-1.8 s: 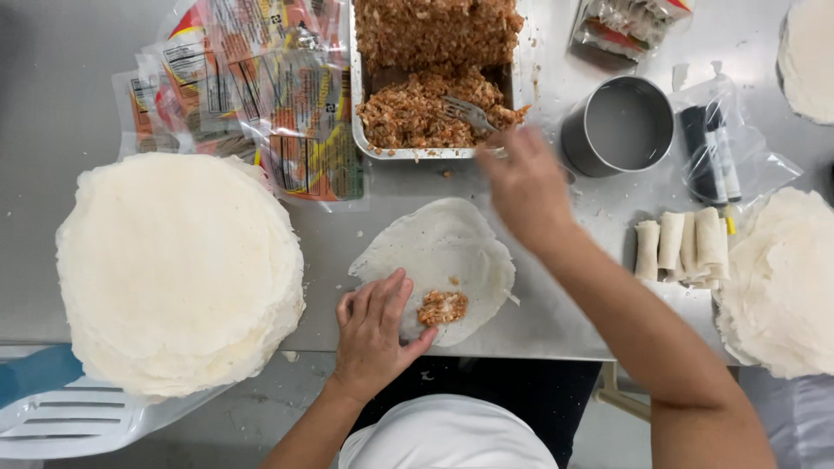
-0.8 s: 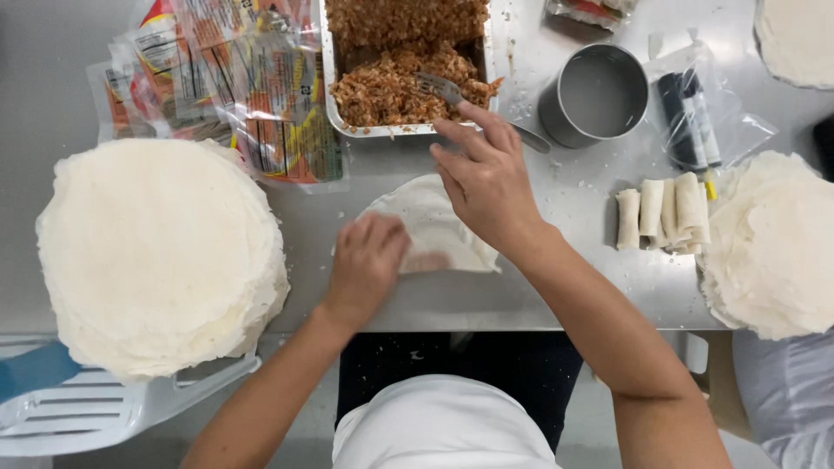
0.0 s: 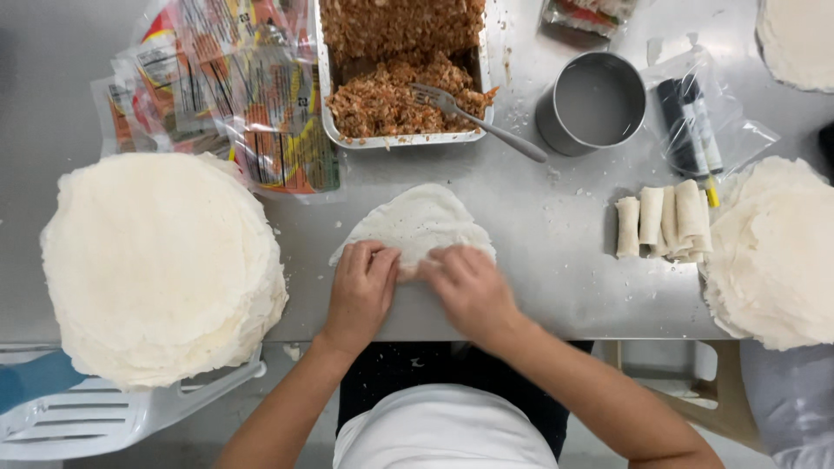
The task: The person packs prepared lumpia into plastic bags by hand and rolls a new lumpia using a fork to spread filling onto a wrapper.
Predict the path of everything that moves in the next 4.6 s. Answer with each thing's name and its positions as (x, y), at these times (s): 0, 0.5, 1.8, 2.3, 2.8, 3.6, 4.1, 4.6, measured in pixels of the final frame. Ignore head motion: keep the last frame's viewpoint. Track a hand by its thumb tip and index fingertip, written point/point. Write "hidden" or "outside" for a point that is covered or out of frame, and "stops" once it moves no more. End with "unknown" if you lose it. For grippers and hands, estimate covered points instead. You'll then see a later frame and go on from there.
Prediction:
lumpia wrapper: (417, 234) (437, 236) (432, 250) (432, 261) (435, 263) (429, 244) (430, 248) (431, 232)
left hand: (398, 264)/(399, 260) (405, 290)/(416, 281) (434, 296)/(433, 292) (434, 315)/(429, 310) (433, 320)/(424, 317) (415, 271)/(423, 268) (414, 282)/(420, 274) (414, 256)/(424, 245)
right hand: (419, 276)/(420, 270) (427, 290)/(424, 265) (514, 211)/(513, 170) (442, 222)/(453, 163) (446, 249)/(441, 200) (435, 262)/(440, 261) (435, 276)/(441, 263) (433, 252)/(440, 241)

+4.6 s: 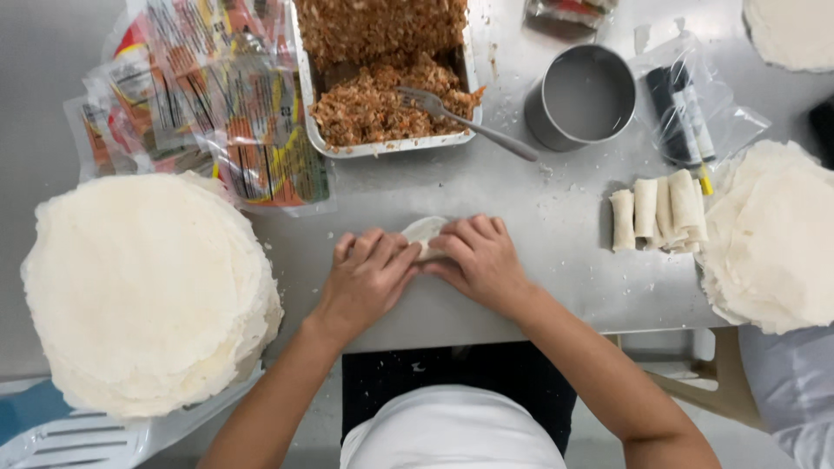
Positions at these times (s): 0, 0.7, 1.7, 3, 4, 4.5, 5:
metal fork: (467, 124) (467, 124) (467, 124) (468, 119) (474, 120) (504, 298) (461, 288)
lumpia wrapper: (425, 242) (433, 292) (593, 238) (666, 197) stops
lumpia wrapper: hidden hidden (127, 299) (424, 268) stops
left hand: (410, 264)/(419, 253) (425, 304)/(431, 285) (186, 347)/(175, 326) (474, 274)/(468, 243) (420, 357)/(443, 308) (415, 353)/(420, 348) (416, 352)/(420, 346)
right hand: (428, 260)/(435, 248) (439, 300)/(438, 279) (559, 226)/(566, 223) (486, 148)/(497, 144) (511, 134)/(474, 127) (534, 310)/(506, 297) (500, 293)/(467, 287)

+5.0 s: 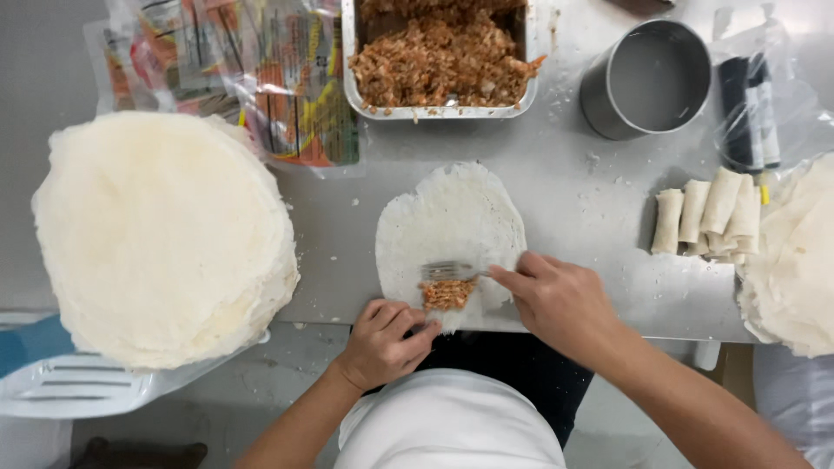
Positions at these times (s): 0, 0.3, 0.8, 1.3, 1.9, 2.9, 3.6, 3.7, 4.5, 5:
metal fork: (486, 272) (500, 264) (497, 104) stops
lumpia wrapper: (451, 245) (445, 246) (443, 215) (453, 229) (469, 228) (448, 255) (452, 246) (456, 243) (463, 214) (465, 205)
left hand: (433, 333)/(437, 327) (430, 332)/(434, 330) (443, 252)/(438, 247) (419, 264)/(421, 258) (445, 285)/(459, 277) (451, 313)/(440, 314) (423, 296)/(434, 290) (428, 296)/(437, 276) (448, 243)/(451, 230) (446, 203)/(455, 198)
right hand: (527, 282)/(493, 272) (532, 271)/(508, 263) (484, 200)/(473, 201) (432, 285)/(427, 267) (494, 289)/(494, 279) (466, 263)/(461, 205) (466, 296)/(467, 284) (459, 299)/(461, 279) (456, 247)/(461, 228) (464, 204)/(466, 194)

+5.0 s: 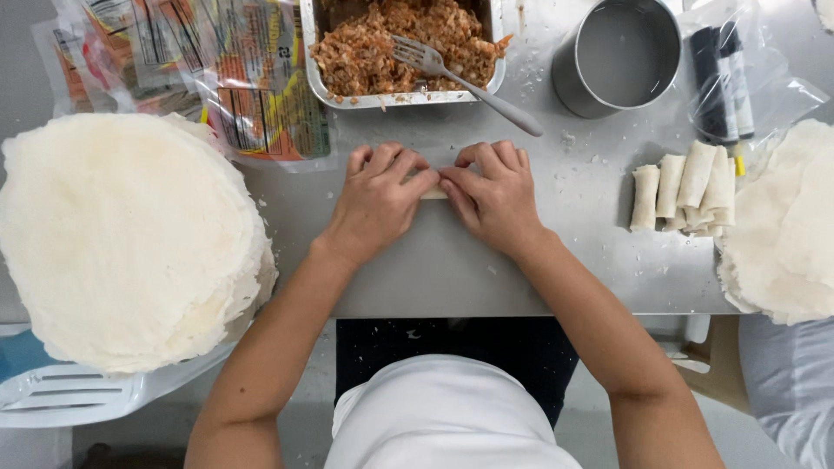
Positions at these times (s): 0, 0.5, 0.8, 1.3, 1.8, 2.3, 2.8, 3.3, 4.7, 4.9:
metal fork: (467, 86) (467, 86) (467, 86) (467, 86) (467, 86) (467, 86) (467, 86) (467, 86) (470, 93) (471, 255)
lumpia wrapper: (435, 190) (455, 314) (649, 248) (631, 162) (629, 174) stops
lumpia wrapper: hidden hidden hidden (118, 249) (141, 222) (351, 233) (445, 169) (402, 233) (406, 226) (405, 226)
left hand: (423, 189)/(432, 183) (442, 318)/(449, 301) (460, 314)/(473, 297) (98, 251)/(101, 248) (74, 207)/(93, 203) (247, 253)/(270, 273) (387, 189)/(383, 167) (467, 228)/(488, 187) (392, 272)/(357, 248) (408, 291)/(369, 247)
right hand: (441, 189)/(443, 179) (455, 315)/(453, 295) (600, 232)/(632, 223) (569, 187)/(578, 182) (531, 219)/(532, 206) (425, 303)/(442, 169) (504, 174)/(504, 163) (512, 134)/(518, 116) (497, 108)/(470, 102) (505, 258)/(487, 250)

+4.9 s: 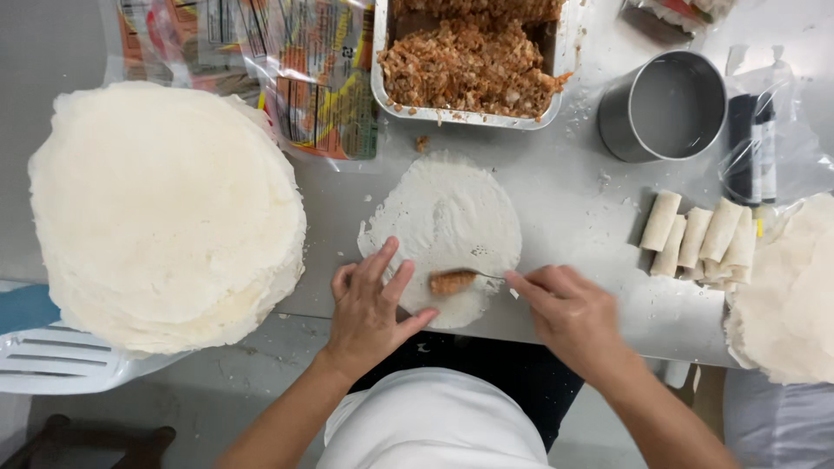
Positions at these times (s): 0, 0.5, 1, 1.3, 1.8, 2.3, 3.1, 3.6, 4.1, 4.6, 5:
metal fork: (502, 278) (507, 289) (534, 92) (537, 106) stops
lumpia wrapper: (443, 241) (443, 244) (446, 245) (443, 248) (445, 239) (448, 217) (483, 219) (467, 210) (475, 230) (467, 258) (460, 247)
left hand: (434, 305)/(409, 258) (438, 310)/(420, 259) (430, 316)/(427, 313) (423, 321)/(420, 314) (419, 289)/(418, 291) (449, 288)/(453, 277) (445, 288)/(457, 280) (463, 280)/(465, 276) (457, 282)/(473, 285) (458, 323)/(455, 316) (428, 294)/(447, 284)
right hand: (535, 286)/(519, 276) (538, 301)/(517, 294) (536, 106)/(521, 94) (420, 179)/(388, 154) (483, 104)/(483, 91) (457, 285)/(453, 270) (481, 286)/(479, 265) (475, 276)/(468, 268) (585, 187)/(646, 127) (462, 223)/(453, 183) (471, 287)/(474, 279)

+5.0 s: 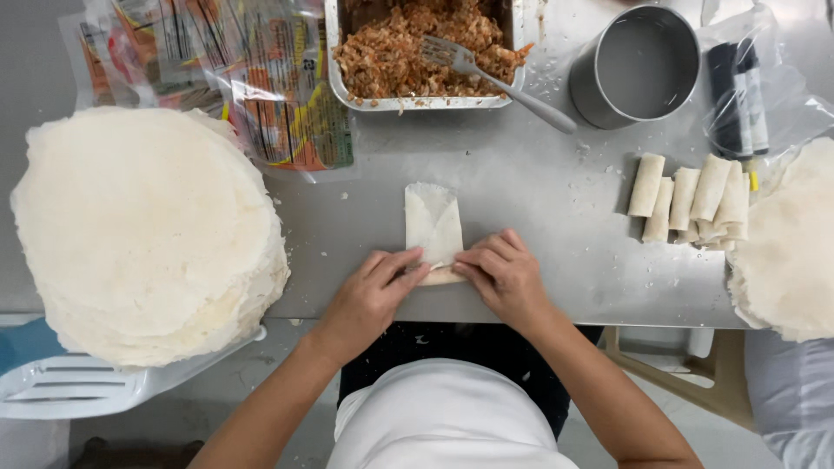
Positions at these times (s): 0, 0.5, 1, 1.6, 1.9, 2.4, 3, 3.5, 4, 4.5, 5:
metal fork: (499, 85) (499, 85) (499, 85) (499, 85) (499, 85) (499, 85) (499, 85) (499, 85) (491, 80) (425, 78) (498, 274)
lumpia wrapper: (434, 234) (431, 226) (430, 212) (430, 200) (440, 237) (679, 179) (670, 187) stops
lumpia wrapper: hidden hidden hidden hidden hidden (129, 252) (316, 261) (438, 244) (419, 243) stops
left hand: (409, 285)/(426, 273) (419, 261)/(430, 255) (420, 234)/(422, 228) (416, 212)/(420, 198) (429, 248)/(431, 231) (405, 303)/(398, 278) (323, 269)/(323, 270) (427, 221)/(425, 186) (446, 330)/(465, 273) (424, 324)/(466, 287) (428, 324)/(431, 321)
right hand: (454, 274)/(457, 266) (444, 251)/(452, 248) (441, 233)/(451, 221) (435, 204)/(439, 189) (444, 244)/(445, 230) (633, 211)/(673, 204) (465, 306)/(481, 205) (454, 162)/(463, 161) (536, 108)/(503, 81) (460, 82)/(427, 78) (528, 289)/(508, 280)

